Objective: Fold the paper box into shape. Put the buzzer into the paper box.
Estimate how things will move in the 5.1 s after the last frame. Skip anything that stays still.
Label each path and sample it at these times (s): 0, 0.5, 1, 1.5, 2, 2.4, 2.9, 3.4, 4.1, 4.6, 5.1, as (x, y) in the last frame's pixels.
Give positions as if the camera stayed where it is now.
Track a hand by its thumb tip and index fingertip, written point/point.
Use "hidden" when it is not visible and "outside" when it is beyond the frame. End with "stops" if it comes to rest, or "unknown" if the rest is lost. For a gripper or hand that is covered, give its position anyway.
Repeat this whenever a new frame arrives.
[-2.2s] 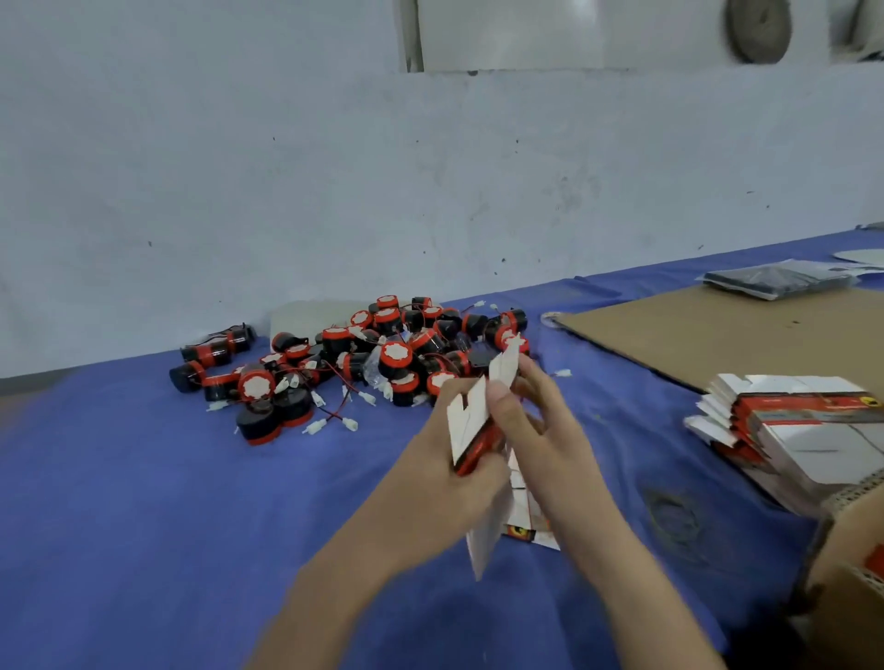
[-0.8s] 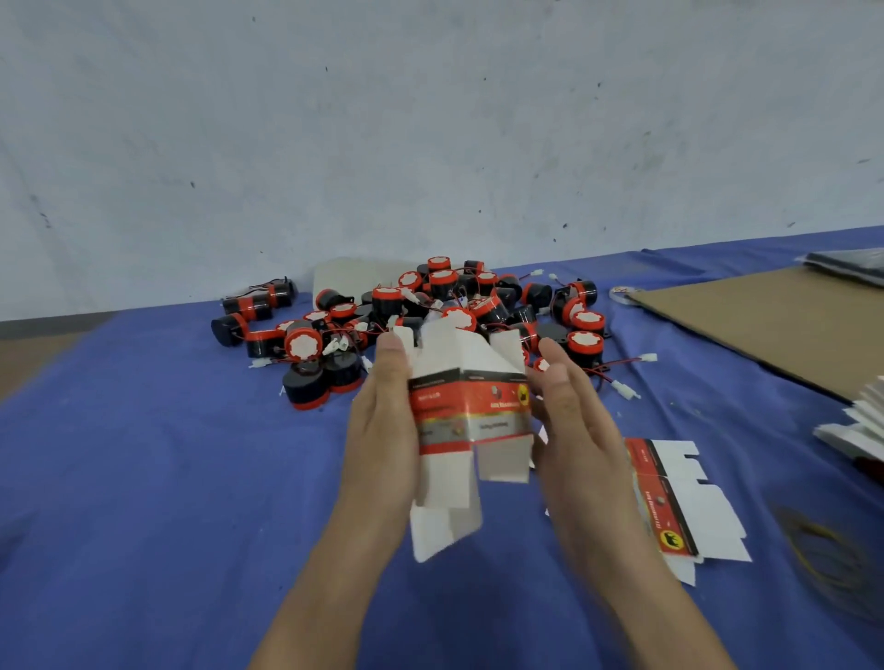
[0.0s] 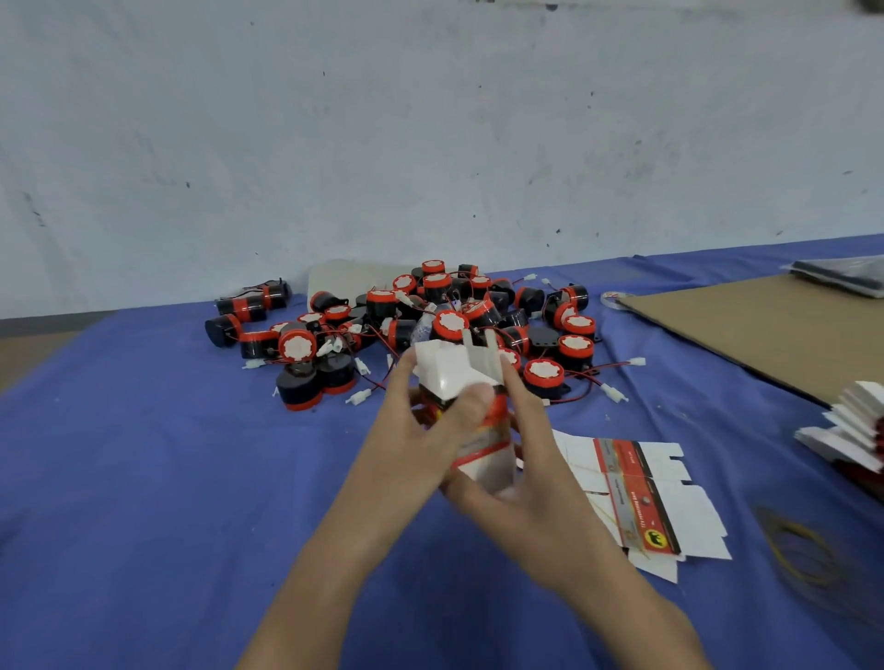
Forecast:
red and white paper box: (467, 414) (488, 438) (497, 450) (492, 455) (495, 466) (494, 474) (503, 464) (497, 460) (434, 440) (444, 453) (444, 453)
red and black buzzer: (298, 388) (298, 388) (298, 388) (298, 388) (298, 388) (298, 388) (298, 388) (298, 388) (298, 388) (287, 365) (277, 345)
left hand: (489, 382)/(451, 339) (484, 387)/(491, 373) (501, 389)/(522, 385) (496, 401)/(490, 346) (492, 404)/(470, 391) (457, 365)/(505, 365) (510, 425)/(511, 401) (479, 406)/(518, 417) (435, 487)/(461, 462) (343, 338)/(358, 350) (299, 337)/(252, 320)
right hand: (444, 467)/(499, 351) (509, 400)/(479, 385) (523, 405)/(494, 412) (519, 427)/(505, 361) (516, 432)/(494, 372) (506, 446)/(494, 429) (493, 438)/(501, 379) (485, 451)/(503, 372) (485, 479)/(474, 461) (512, 455)/(502, 412) (543, 410)/(546, 359)

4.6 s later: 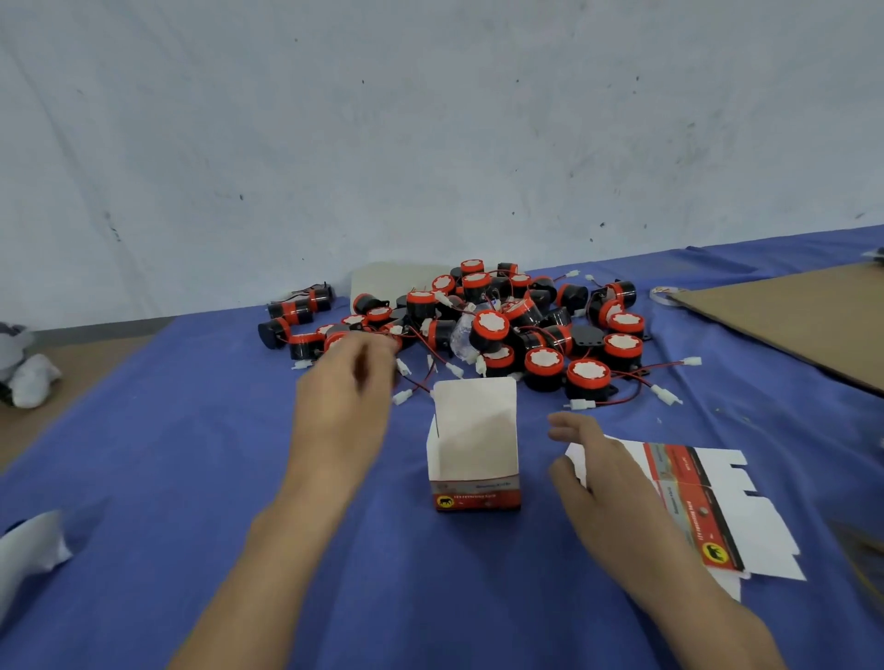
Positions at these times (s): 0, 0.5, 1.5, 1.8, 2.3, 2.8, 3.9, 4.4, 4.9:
red and white paper box: (474, 456) (474, 456) (474, 456) (474, 456) (474, 456) (474, 456) (491, 447) (481, 464) (474, 460)
red and black buzzer: (332, 364) (323, 346) (600, 448) (575, 404) (538, 381) (489, 398) (485, 455) (475, 462) (475, 462)
left hand: (385, 340)/(399, 351) (342, 339)/(299, 324) (506, 417)/(518, 392) (539, 449)/(557, 450) (517, 397)/(518, 389) (460, 380)/(483, 381) (461, 455)/(466, 446) (438, 452)/(449, 426) (393, 421)/(413, 409)
right hand: (555, 458)/(544, 414) (587, 413)/(590, 359) (687, 431)/(577, 349) (578, 412)/(591, 358) (551, 411)/(566, 385) (497, 448)/(490, 412) (477, 486)/(507, 435) (477, 495)/(501, 432) (498, 485)/(513, 400)

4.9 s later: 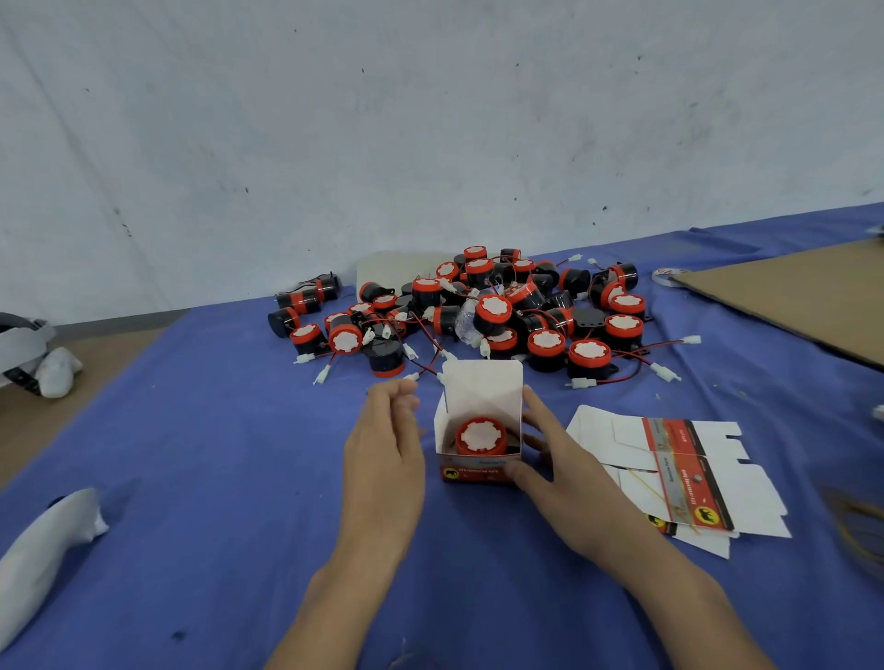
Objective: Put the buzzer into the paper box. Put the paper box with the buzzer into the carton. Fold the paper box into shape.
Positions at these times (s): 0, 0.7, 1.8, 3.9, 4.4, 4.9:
red and white paper box: (479, 435) (476, 457) (479, 472) hidden hidden hidden
red and white paper box: (687, 474) (687, 474) (687, 474) (687, 474) (680, 447) (671, 452)
left hand: (402, 399)/(420, 388) (425, 442)/(462, 436) (463, 456)/(482, 432) unknown
right hand: (502, 459)/(515, 378) (496, 460)/(514, 441) (504, 450)/(480, 432) unknown

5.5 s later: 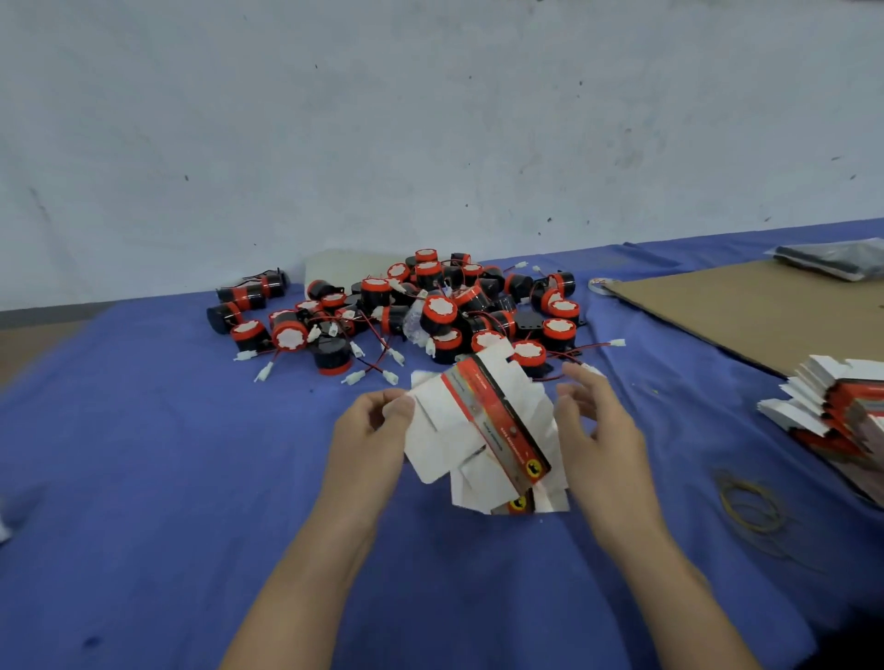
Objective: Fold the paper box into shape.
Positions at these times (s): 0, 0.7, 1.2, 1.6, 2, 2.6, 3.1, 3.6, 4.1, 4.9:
red and white paper box: (486, 419) (472, 370) (344, 307) (348, 308) (496, 401) (448, 424) (450, 426) (431, 423) (413, 416) (433, 376)
flat red and white paper box: (518, 497) (467, 453) (515, 409) (577, 406) stops
left hand: (401, 396)/(413, 395) (394, 396)/(392, 400) (326, 375)/(331, 375) (329, 377)/(335, 378) (463, 471)/(488, 427) (467, 385)/(468, 384) (450, 384)/(475, 384) (429, 356)/(439, 349) (343, 341)/(422, 356) (488, 380)/(438, 332)
right hand: (567, 392)/(561, 360) (482, 425)/(477, 395) (565, 397)/(567, 395) (676, 386)/(705, 359) (519, 373)/(541, 339) (448, 389)/(487, 356) (465, 393)/(510, 349) (464, 388)/(454, 352) (466, 381)/(460, 337) (409, 426)/(467, 329)

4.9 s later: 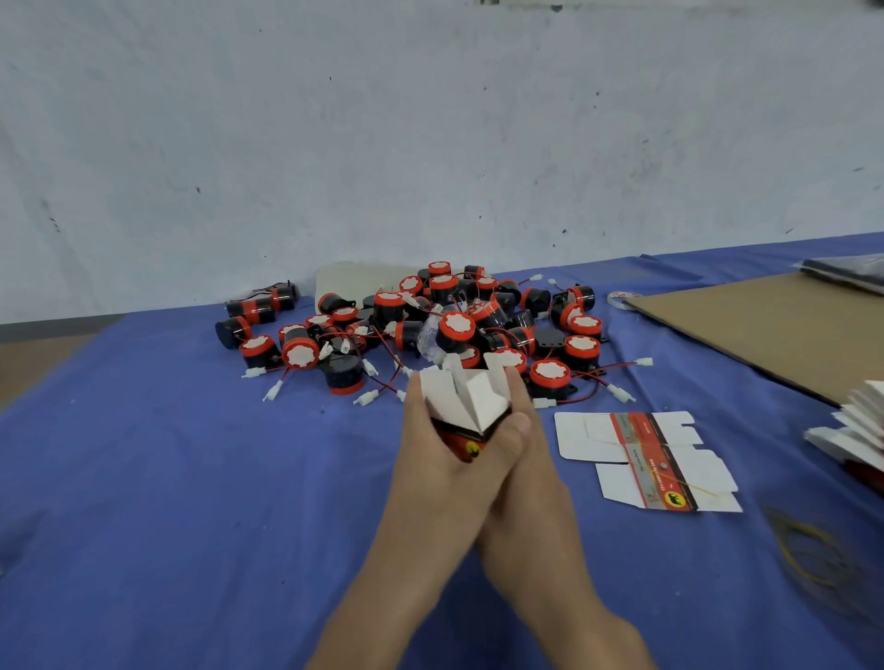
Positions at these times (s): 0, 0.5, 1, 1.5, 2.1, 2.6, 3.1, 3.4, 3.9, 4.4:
red and white paper box: (467, 412) (466, 443) (483, 454) (467, 476) (516, 455) (507, 461) (504, 451) (502, 452) (490, 453) (499, 458)
left hand: (526, 415)/(467, 359) (462, 403)/(477, 382) (493, 411)/(496, 380) (460, 444)/(483, 418) (487, 397)/(517, 400) (492, 419)/(510, 399) (465, 388)/(513, 395) (501, 416)/(501, 398) (471, 407)/(496, 403) (482, 415)/(512, 416)
right hand: (436, 465)/(499, 355) (482, 421)/(468, 370) (511, 414)/(475, 420) (474, 437)/(460, 382) (534, 439)/(507, 417) (508, 432)/(501, 407) (504, 444)/(492, 416) (487, 457)/(498, 385) (453, 476)/(494, 369) (495, 452)/(504, 372)

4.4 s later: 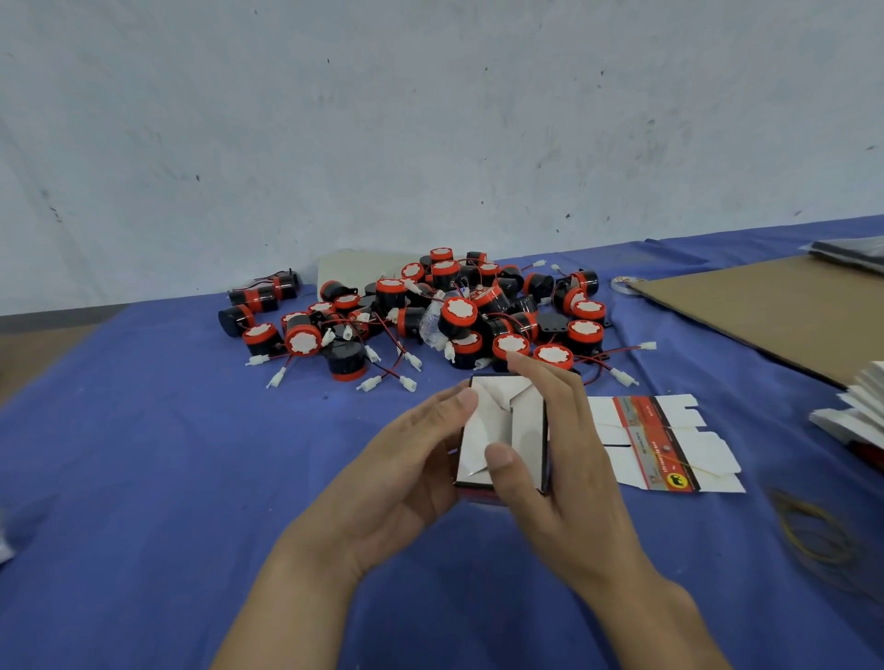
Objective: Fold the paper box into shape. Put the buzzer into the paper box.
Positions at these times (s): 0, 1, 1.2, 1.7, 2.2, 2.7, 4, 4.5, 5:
red and white paper box: (500, 438) (466, 447) (450, 411) (479, 418) (490, 441) stops
red and black buzzer: (347, 359) (347, 359) (347, 359) (347, 359) (347, 359) (347, 359) (351, 358) (365, 248) (614, 428)
left hand: (484, 396)/(514, 397) (450, 424)/(458, 378) (472, 426)/(455, 339) (481, 503)/(497, 443) (483, 559)/(497, 504) (481, 490)/(500, 457) (363, 361)/(338, 353) (370, 230)/(358, 229) (593, 364)/(618, 313)
right hand: (496, 431)/(505, 353) (422, 528)/(466, 370) (444, 519)/(479, 378) (502, 462)/(512, 409) (513, 473)/(522, 407) (507, 474)/(511, 413) (552, 389)/(566, 362) (617, 356)/(616, 320) (615, 360)/(574, 355)

